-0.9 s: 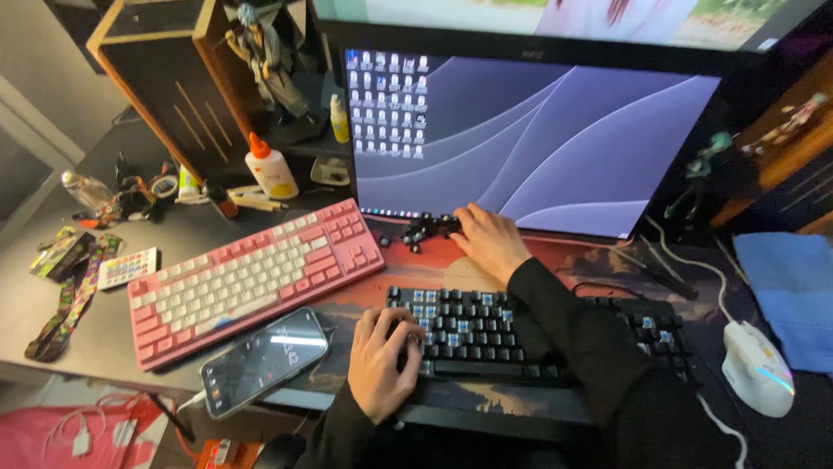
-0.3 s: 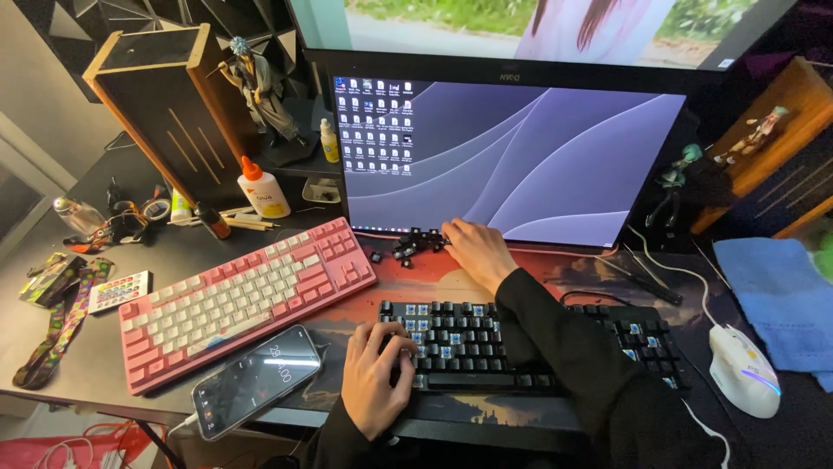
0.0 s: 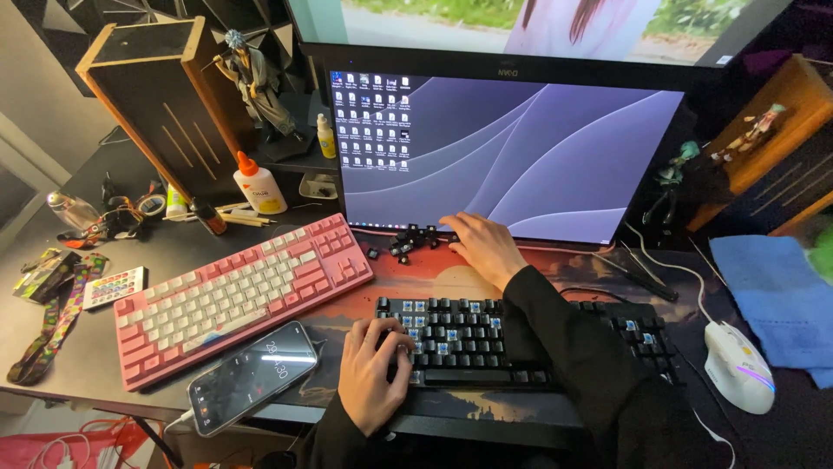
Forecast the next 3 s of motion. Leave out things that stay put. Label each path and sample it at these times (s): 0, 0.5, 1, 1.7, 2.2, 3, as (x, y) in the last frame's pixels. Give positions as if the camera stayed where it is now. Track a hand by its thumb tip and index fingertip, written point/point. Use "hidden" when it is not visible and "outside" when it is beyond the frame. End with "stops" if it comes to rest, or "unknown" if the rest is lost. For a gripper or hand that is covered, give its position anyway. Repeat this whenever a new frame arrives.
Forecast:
black keycap: hidden (435, 237) (462, 268) (480, 330) hidden hidden
left hand: (403, 349)/(407, 348) (403, 351)/(407, 350) (403, 350)/(407, 349) (357, 340)/(376, 346) stops
right hand: (454, 245)/(444, 221) (442, 245)/(438, 228) (464, 280)/(451, 261) (487, 335)/(472, 320) (489, 331)/(482, 317) (411, 387)/(413, 378)

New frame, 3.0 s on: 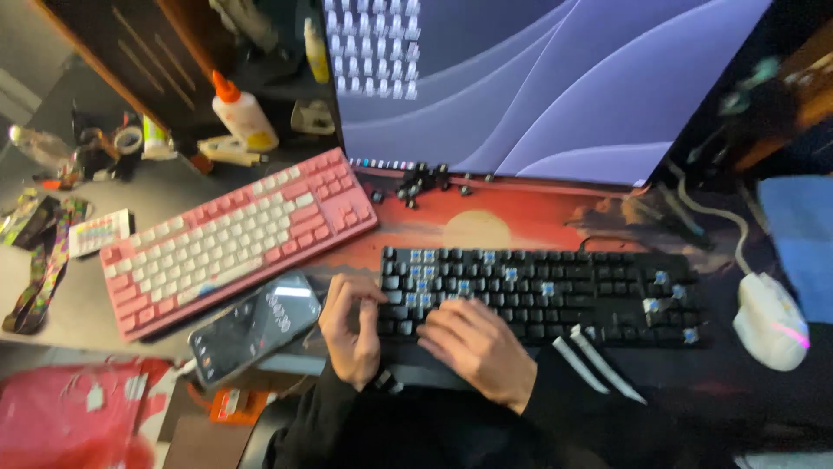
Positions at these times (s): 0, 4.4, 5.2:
left hand: (365, 294)/(381, 305) (413, 327)/(398, 333) (373, 377)/(362, 395)
right hand: (419, 340)/(421, 330) (664, 374)/(649, 388) (578, 379)/(590, 397)

